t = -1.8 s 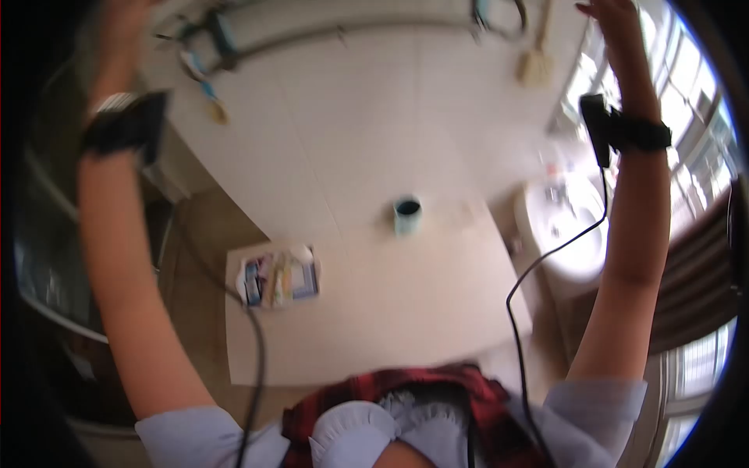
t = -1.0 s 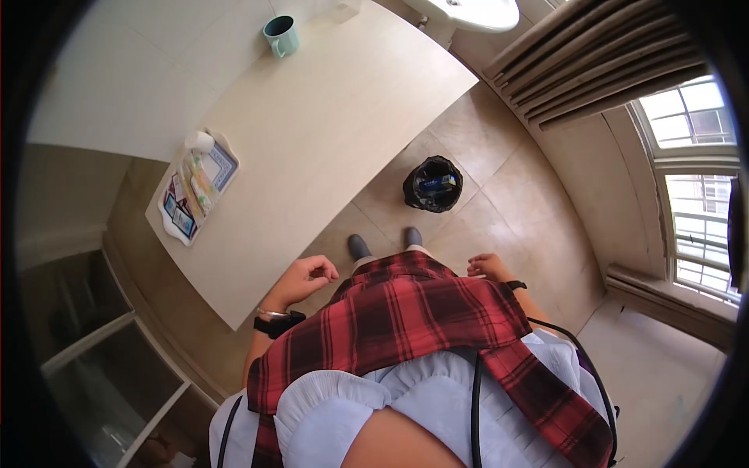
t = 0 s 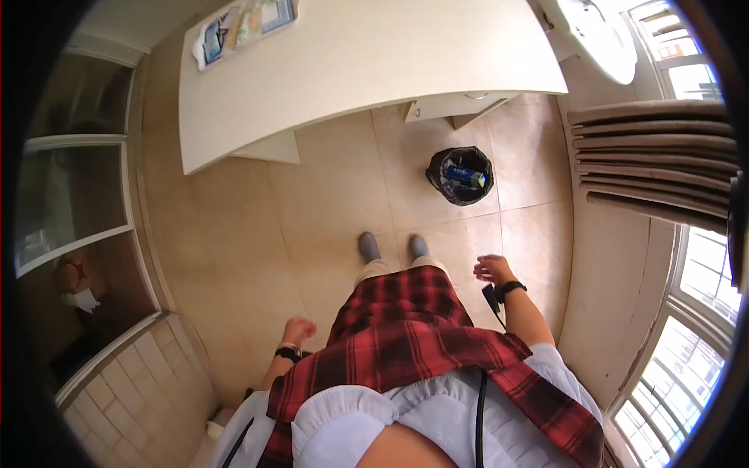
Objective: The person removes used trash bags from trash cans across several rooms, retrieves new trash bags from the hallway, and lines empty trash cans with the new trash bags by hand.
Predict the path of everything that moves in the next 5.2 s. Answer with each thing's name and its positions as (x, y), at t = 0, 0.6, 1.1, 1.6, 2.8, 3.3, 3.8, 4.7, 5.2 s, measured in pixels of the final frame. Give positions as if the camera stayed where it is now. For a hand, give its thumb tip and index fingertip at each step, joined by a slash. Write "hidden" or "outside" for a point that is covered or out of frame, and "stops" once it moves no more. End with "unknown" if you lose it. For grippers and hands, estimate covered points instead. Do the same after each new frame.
yellow plastic trash can: (459, 177) (459, 177) (399, 185) (319, 231) stops
black trash bag with blue box inside: (461, 175) (461, 175) (399, 185) (319, 231) (318, 230) (318, 230) (318, 230) (274, 243) (228, 296)
white paper sheet: hidden (379, 92) (379, 92) (379, 92) (379, 92) (326, 221) (324, 221) (280, 243) hidden
left hand: (309, 321)/(310, 322) (392, 276)/(392, 275) (366, 309)/(365, 307) (374, 316)/(373, 316) (436, 296)/(438, 295) (371, 301)/(373, 301) (326, 263)/(325, 263) (274, 274)/(274, 272) (230, 332)/(231, 327)
right hand: (481, 261)/(479, 259) (472, 202)/(470, 201) (410, 212)/(411, 210) (345, 229)/(343, 226) (342, 168)/(337, 166) (327, 241)/(323, 244) (305, 194)/(309, 195) (283, 203)/(283, 202) (215, 227)/(217, 226)

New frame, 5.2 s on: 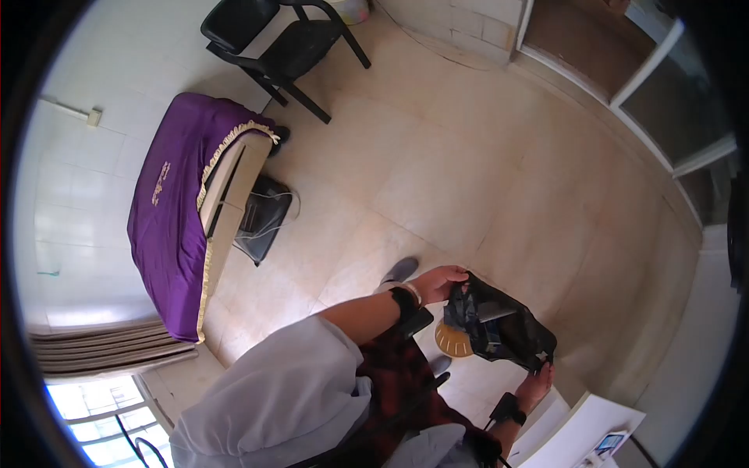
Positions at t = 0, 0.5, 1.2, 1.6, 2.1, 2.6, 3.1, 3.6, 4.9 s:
black trash bag with blue box inside: (497, 322) (554, 217) (676, 295) (692, 323) (693, 367) (692, 397) hidden hidden hidden
brown perforated trash basket: hidden hidden hidden hidden hidden hidden outside outside (632, 452)
black trash bag with tissues inside: hidden hidden hidden hidden hidden hidden outside outside (637, 460)
left hand: (466, 274)/(470, 273) (499, 155)/(503, 154) (686, 230)/(685, 232) (706, 283)/(705, 285) (711, 343)/(709, 344) unknown
right hand: (548, 364)/(547, 358) (610, 282)/(610, 280) (662, 341)/(659, 340) (667, 376)/(667, 372) (661, 408)/(662, 405) (667, 423)/(668, 420) unknown

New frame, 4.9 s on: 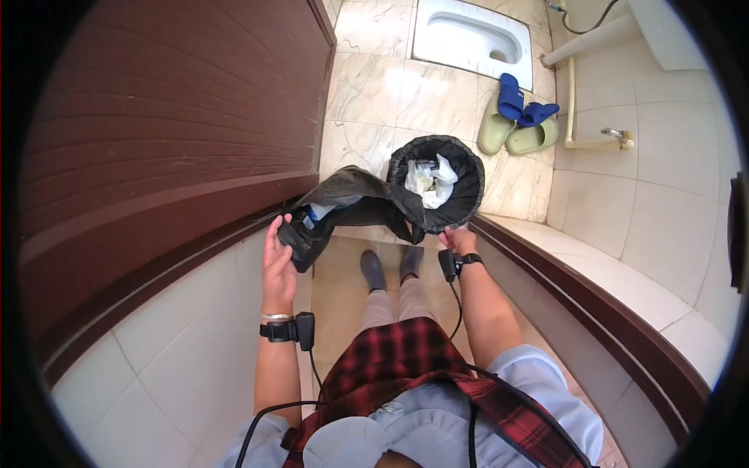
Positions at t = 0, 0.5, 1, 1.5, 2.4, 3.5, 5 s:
black trash bag with blue box inside: (348, 208) (345, 215) (344, 208) (342, 201) (306, 214) (320, 224) (288, 253)
brown perforated trash basket: (435, 184) (421, 172) stops
black trash bag with tissues inside: (435, 181) (428, 171) (429, 173) (428, 173) (397, 170) (422, 174) (279, 253)
left hand: (289, 245)/(282, 215) (283, 254)/(279, 226) (287, 247)/(281, 223) (288, 244)/(283, 221) (279, 252)/(274, 229) (287, 249)/(282, 227) (289, 275)/(281, 235)
right hand: (445, 225)/(449, 230) (443, 212)/(449, 210) (486, 182)/(486, 184) (487, 159)/(488, 161) (400, 188)/(404, 187) (456, 169)/(458, 168) (300, 222)/(298, 217)

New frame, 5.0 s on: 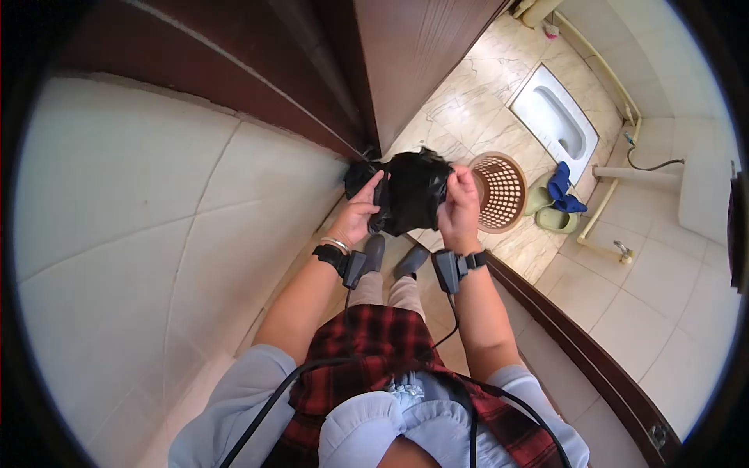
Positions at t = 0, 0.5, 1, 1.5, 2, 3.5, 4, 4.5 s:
black trash bag with blue box inside: (389, 191) (404, 182) (407, 189) (425, 179) (447, 198) (434, 429) hidden hidden
brown perforated trash basket: (494, 192) (494, 192) (494, 192) (484, 176) stops
left hand: (380, 210)/(388, 173) (371, 202)/(372, 169) (382, 207)/(385, 174) (372, 202)/(380, 181) (383, 202)/(398, 182) (448, 442)/(449, 437) unknown
right hand: (452, 173)/(451, 168) (430, 210)/(422, 209) (368, 194)/(364, 194) (475, 205)/(477, 209) (449, 216)/(450, 215) unknown

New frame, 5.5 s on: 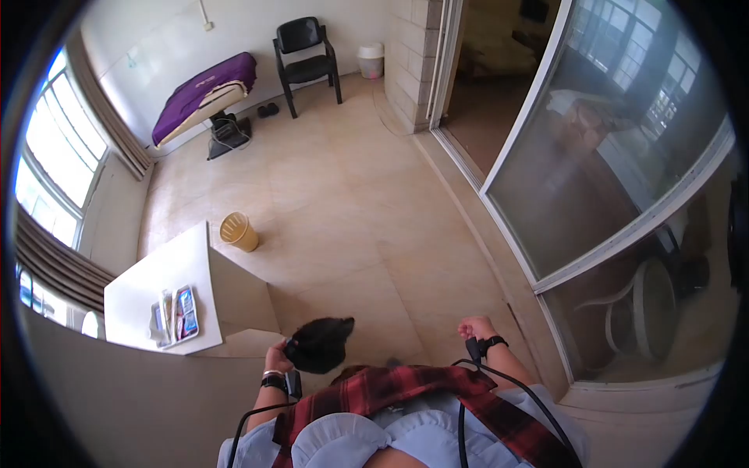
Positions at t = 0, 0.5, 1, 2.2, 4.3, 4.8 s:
black trash bag with blue box inside: (320, 344) (319, 223) (380, 136) (455, 105) (502, 53) (530, 45)
left hand: (284, 339)/(292, 339) (305, 210)/(310, 209) (369, 133)/(371, 133) (443, 94)/(444, 97) (498, 50)/(497, 49) (529, 44)/(530, 45)
right hand: (463, 322)/(461, 324) (471, 241)/(471, 244) (474, 176)/(473, 178) (466, 147)/(469, 147) (554, 72)/(553, 73) (565, 67)/(565, 68)

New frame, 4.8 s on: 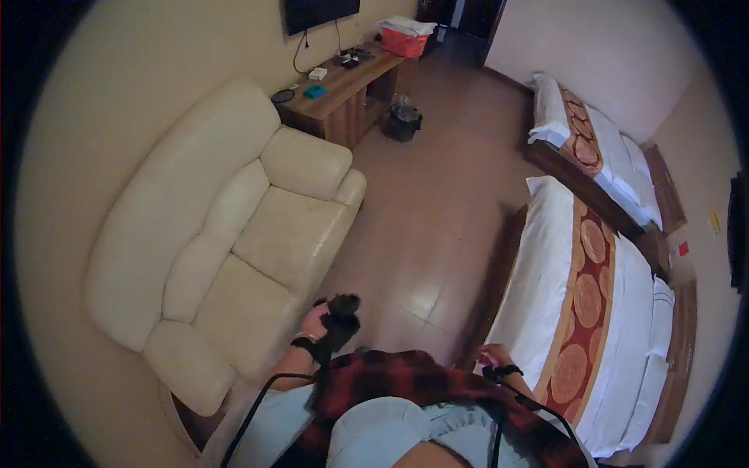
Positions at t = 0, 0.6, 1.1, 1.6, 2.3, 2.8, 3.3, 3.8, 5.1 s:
black trash bag with blue box inside: (339, 321) (427, 126) (402, 106) (393, 111) (394, 118) (393, 114) (392, 119) (393, 113) (390, 104)
black trash bag with clear plastic inside: (404, 118) (404, 118) (404, 118) (404, 118) (406, 117) (405, 119) (401, 101) (401, 92) (402, 66)
left hand: (336, 318)/(338, 309) (417, 120)/(417, 119) (383, 113)/(383, 114) (394, 115)/(390, 117) (391, 117)/(391, 118) (396, 111)/(393, 115) (394, 117)/(393, 120) (397, 115)/(395, 117) (394, 109)/(388, 109)
right hand: (479, 350)/(478, 350) (431, 122)/(429, 121) (419, 96)/(420, 98) (410, 104)/(408, 105) (418, 112)/(418, 114) (410, 103)/(409, 102) (398, 91)/(397, 92) (410, 87)/(408, 86) (415, 56)/(412, 56)

